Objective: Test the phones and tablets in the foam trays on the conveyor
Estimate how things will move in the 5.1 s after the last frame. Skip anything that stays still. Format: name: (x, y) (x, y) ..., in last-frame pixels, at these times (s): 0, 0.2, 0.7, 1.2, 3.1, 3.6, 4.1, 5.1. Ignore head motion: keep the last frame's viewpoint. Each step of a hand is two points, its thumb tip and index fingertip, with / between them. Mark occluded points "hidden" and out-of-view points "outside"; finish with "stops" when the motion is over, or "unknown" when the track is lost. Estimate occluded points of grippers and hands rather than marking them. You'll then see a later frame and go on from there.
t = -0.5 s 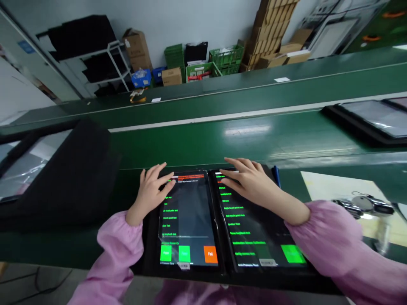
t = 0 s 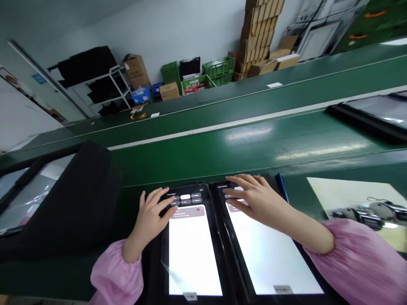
black foam tray with two tablets: (219, 241) (219, 241) (219, 241) (226, 243) (210, 140) stops
left hand: (171, 205)/(174, 198) (170, 205)/(174, 199) (163, 206)/(162, 198) (163, 190)/(159, 181) (164, 237)/(153, 209) (174, 187)/(175, 184) (199, 200)/(199, 188) outside
right hand: (229, 196)/(225, 194) (229, 196)/(224, 194) (251, 181)/(243, 174) (267, 178)/(263, 166) unknown

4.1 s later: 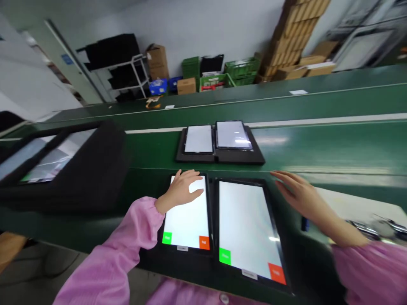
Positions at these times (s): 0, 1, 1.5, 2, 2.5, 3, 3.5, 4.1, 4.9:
black foam tray with two tablets: (215, 225) (215, 225) (208, 226) (204, 224) (209, 220) stops
clear protective film with label: (247, 229) (242, 233) (240, 232) (239, 231) (230, 222) (229, 181) (234, 176) (237, 175) (240, 170)
left hand: (200, 188)/(201, 178) (242, 301)/outside unknown
right hand: (271, 179)/(267, 176) outside (287, 283)/(303, 282) (280, 287)/(294, 283) (289, 282)/(266, 275) (249, 174)/(250, 177) (253, 172)/(255, 174) (255, 174)/(258, 174) (265, 175)/(269, 175)

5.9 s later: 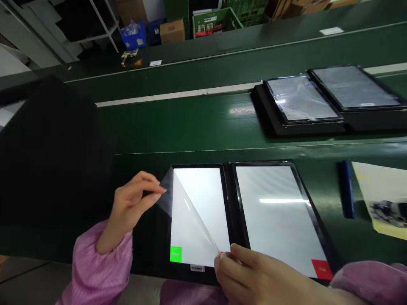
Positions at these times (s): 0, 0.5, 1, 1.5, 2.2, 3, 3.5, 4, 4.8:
black foam tray with two tablets: (234, 220) (234, 220) (234, 220) (234, 220) (234, 220) (234, 220) (200, 179) (229, 216) (231, 171)
clear protective film with label: (191, 212) (202, 146) (198, 144) (186, 197) (195, 225) stops
left hand: (159, 191)/(166, 189) (174, 164)/(177, 165) (167, 161)/(172, 161) (157, 173)/(162, 167) (161, 232)/(149, 206) (174, 177)/(165, 163) (169, 157)/(171, 160) (168, 157)/(168, 160) (171, 149)/(173, 156)

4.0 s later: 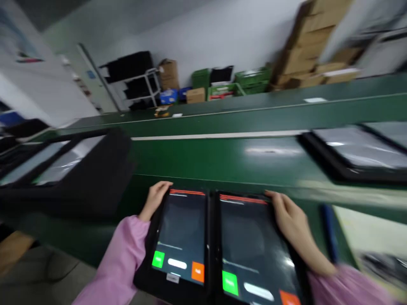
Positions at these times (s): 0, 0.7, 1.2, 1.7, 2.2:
black foam tray with two tablets: (214, 244) (218, 199) (191, 200) (219, 238) (212, 238)
left hand: (171, 181)/(171, 184) (174, 175)/(176, 181) (173, 178)/(176, 183) (174, 179)/(175, 180) (158, 230)/(158, 213)

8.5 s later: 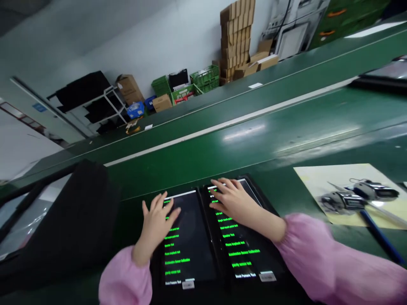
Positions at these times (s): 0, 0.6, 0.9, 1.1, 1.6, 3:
black foam tray with two tablets: (210, 237) (210, 237) (210, 237) (210, 237) (216, 239) (206, 211)
left hand: (175, 208)/(175, 202) (170, 210)/(172, 202) (170, 211)/(172, 203) (165, 210)/(165, 202) (162, 197)/(161, 192) (146, 217)/(146, 208)
right hand: (211, 202)/(210, 195) (220, 196)/(216, 195) (218, 195)/(216, 197) (223, 187)/(223, 187) (247, 180)/(244, 167) (207, 261)/(197, 246)

